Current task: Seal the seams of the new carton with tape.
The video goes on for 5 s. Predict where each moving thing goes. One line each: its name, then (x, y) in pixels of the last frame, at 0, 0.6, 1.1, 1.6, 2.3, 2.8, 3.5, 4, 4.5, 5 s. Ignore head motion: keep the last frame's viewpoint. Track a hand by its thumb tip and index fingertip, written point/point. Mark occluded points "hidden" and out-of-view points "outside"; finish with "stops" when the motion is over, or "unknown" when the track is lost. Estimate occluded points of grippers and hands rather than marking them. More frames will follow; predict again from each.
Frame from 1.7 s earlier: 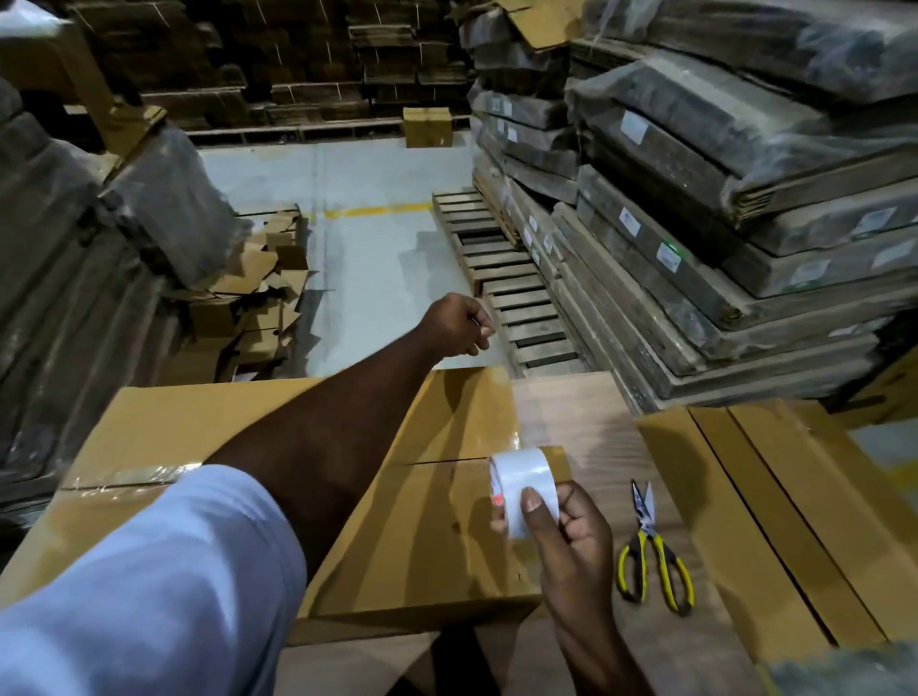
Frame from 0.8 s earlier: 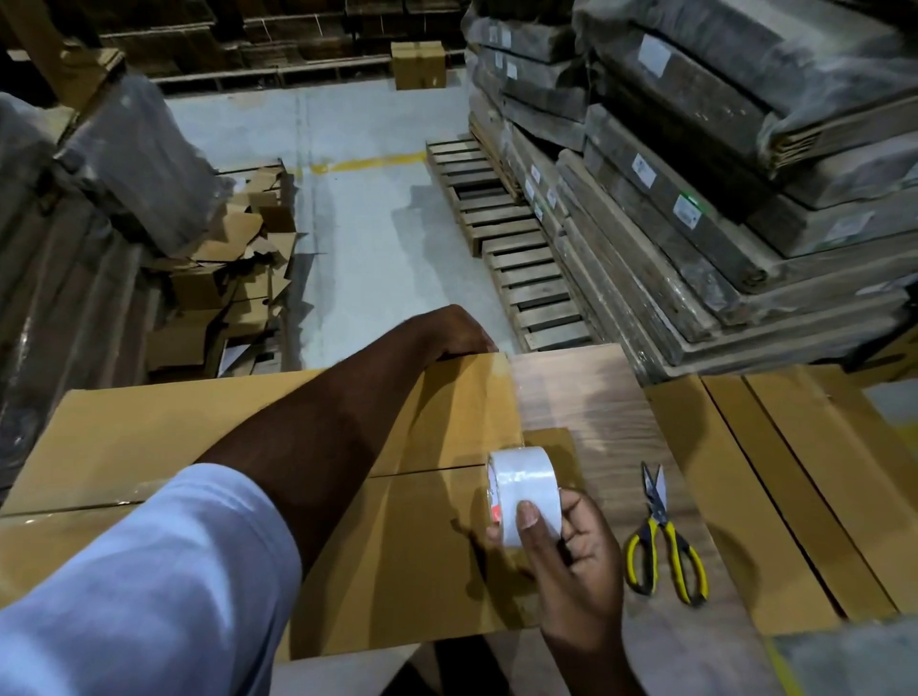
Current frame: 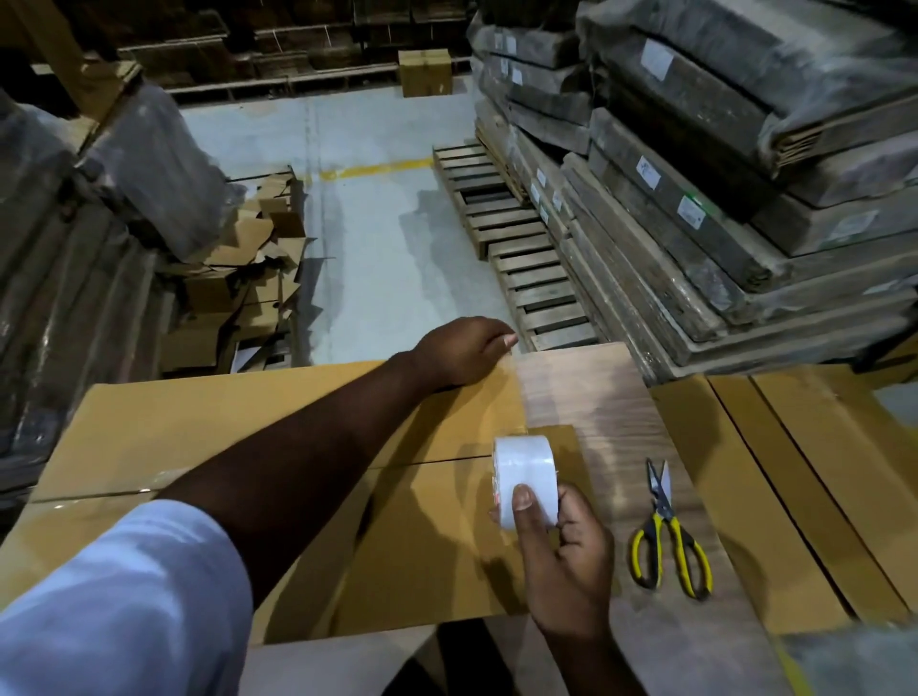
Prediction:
roll of clear tape: (525, 479) (523, 480) (527, 491) (560, 691) outside outside outside (537, 668) stops
left hand: (514, 338)/(497, 360) (520, 364)/(503, 366) (504, 405)/(513, 371) (508, 409)/(515, 371) (535, 530)/(552, 471) (536, 518)/(557, 463) (558, 627)/(565, 522) (546, 601)/(561, 508) (528, 367)/(509, 336) (562, 574)/(569, 482)
right hand: (522, 491)/(517, 508) (516, 491)/(527, 524) (525, 484)/(538, 531) (563, 613)/(561, 660) (548, 646)/outside (559, 674)/(552, 693) (554, 679)/(546, 670) (557, 637)/(579, 585) (523, 605)/(532, 558) (527, 578)/(533, 539)

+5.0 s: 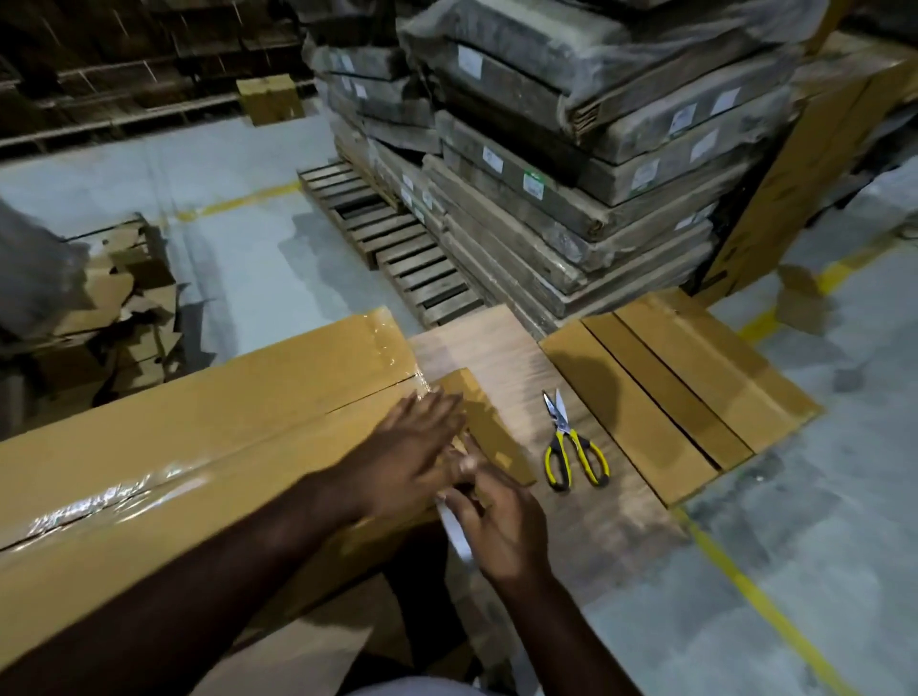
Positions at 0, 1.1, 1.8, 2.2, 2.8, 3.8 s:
roll of clear tape: (455, 530) (455, 530) (455, 530) (455, 530) (473, 513) (472, 524)
left hand: (467, 464)/(465, 404) (459, 435)/(461, 404) (436, 485)/(420, 410) (437, 481)/(417, 408) (452, 477)/(421, 403) (430, 480)/(425, 423)
right hand: (447, 487)/(445, 455) (478, 484)/(484, 452) (450, 472)/(433, 435) (458, 471)/(439, 423) (468, 521)/(499, 536) (477, 451)/(460, 410)

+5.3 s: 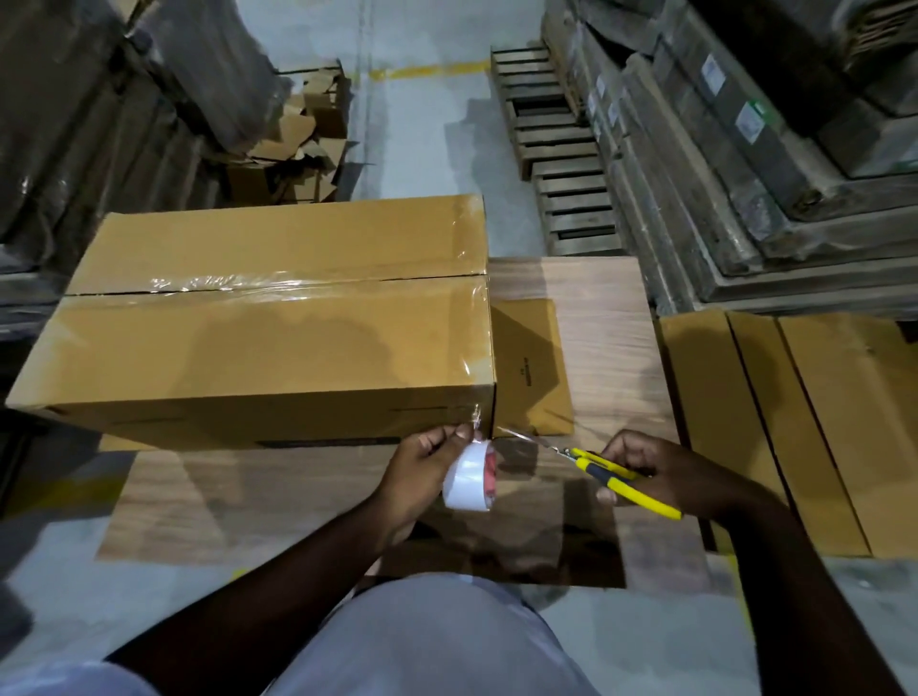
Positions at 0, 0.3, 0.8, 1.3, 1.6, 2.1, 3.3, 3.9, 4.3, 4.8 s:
roll of clear tape: (470, 476) (473, 481) (463, 489) (447, 503) (456, 504) (444, 494) (332, 399) outside outside outside
yellow-handled scissors: (591, 465) (558, 441) (531, 431) (561, 496) (612, 489) (604, 411) (591, 430) stops
left hand: (465, 432)/(480, 441) (466, 433)/(484, 446) (464, 434)/(479, 449) (462, 463)/(467, 472) (472, 465)/(478, 476) (452, 451)/(461, 460) (303, 370)/(330, 359) outside outside (83, 176)/(86, 175)
right hand: (603, 501)/(606, 473) (565, 472)/(571, 446) (551, 451)/(554, 428) (573, 542)/(579, 521) (599, 515)/(620, 515) (591, 444)/(587, 422) (308, 434)/(331, 396) outside outside outside

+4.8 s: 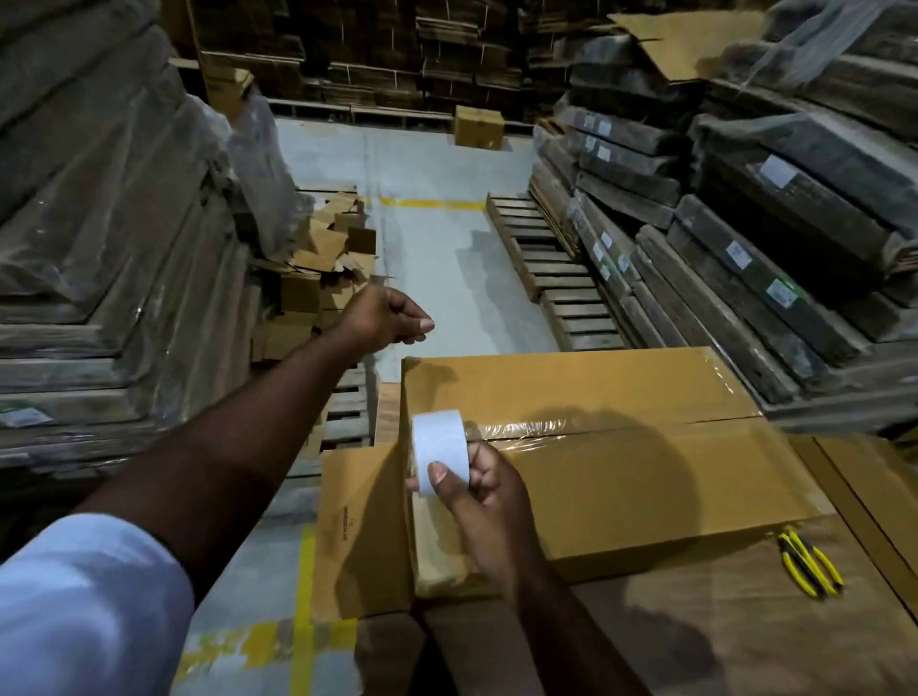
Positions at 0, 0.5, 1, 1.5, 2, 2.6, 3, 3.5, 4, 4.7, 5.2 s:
roll of clear tape: (440, 452) (438, 460) (441, 454) (441, 457) (437, 521) (443, 628) (438, 634) (439, 639) (443, 642) (455, 642) (463, 643)
left hand: (429, 330)/(425, 328) (421, 344)/(416, 344) (422, 365)/(427, 365) (426, 342)/(434, 359) (431, 359)/(435, 361) (431, 362)/(434, 362) (434, 361)/(438, 367) (455, 479)/(459, 426) (459, 578)/(454, 483) (458, 582)/(425, 502) (483, 582)/(479, 503)
right hand: (432, 463)/(432, 456) (430, 452)/(430, 450) (436, 448)/(432, 449) (438, 450)/(432, 467) (448, 513)/(448, 548) (454, 576)/(459, 626) (448, 591)/(465, 633) (446, 594)/(440, 632) (439, 614)/(438, 650) (458, 630)/(446, 627) (473, 622)/(473, 644)

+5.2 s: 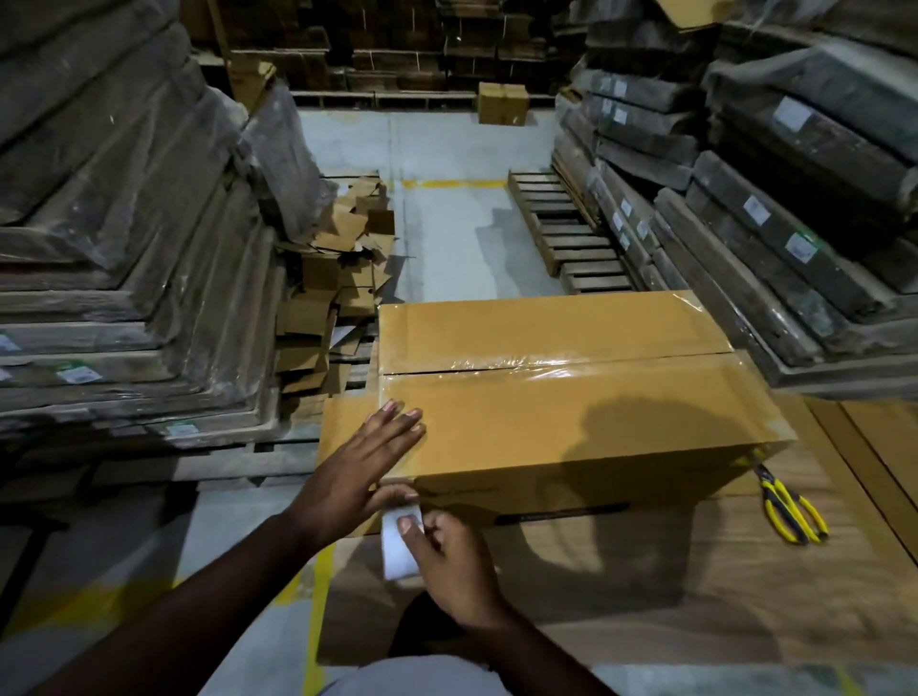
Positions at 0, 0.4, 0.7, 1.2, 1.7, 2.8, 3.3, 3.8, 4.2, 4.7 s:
yellow-handled scissors: (785, 502) (785, 502) (785, 502) (785, 502) (785, 502) (785, 502) (779, 506) (774, 510) (686, 560) (498, 536)
left hand: (418, 487)/(420, 422) (377, 456)/(382, 411) (373, 455)/(378, 420) (391, 490)/(375, 417) (394, 487)/(392, 428) (415, 474)/(418, 415) (602, 458)/(595, 399) (612, 463)/(609, 397) (575, 471)/(584, 419) (381, 491)/(359, 487)
right hand: (400, 514)/(413, 544) (401, 471)/(390, 438) (387, 485)/(385, 435) (390, 486)/(389, 435) (406, 525)/(426, 522) (479, 506)/(483, 533) unknown

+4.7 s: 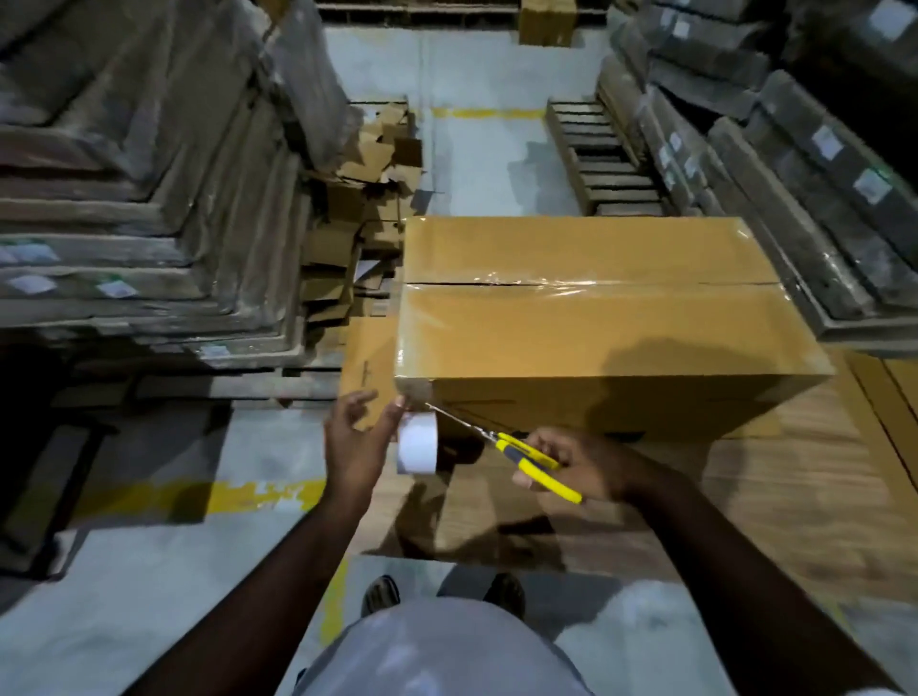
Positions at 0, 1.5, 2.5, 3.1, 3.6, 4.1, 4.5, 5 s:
roll of clear tape: (417, 443) (415, 460) (408, 492) (609, 517) (839, 493) (905, 492) outside outside
yellow-handled scissors: (509, 449) (488, 421) (462, 470) (726, 541) (873, 505) outside stops
left hand: (398, 399)/(377, 395) (404, 412)/(413, 423) (407, 450)/(411, 456) (619, 487)/(616, 490) (830, 460)/(818, 465) (890, 465)/(879, 466) (911, 475)/(888, 467) (916, 471)/(914, 465)
right hand: (511, 485)/(530, 470) (497, 436)/(517, 444) (469, 502)/(493, 481) (700, 554)/(729, 540) (869, 522)/(893, 539) outside outside outside

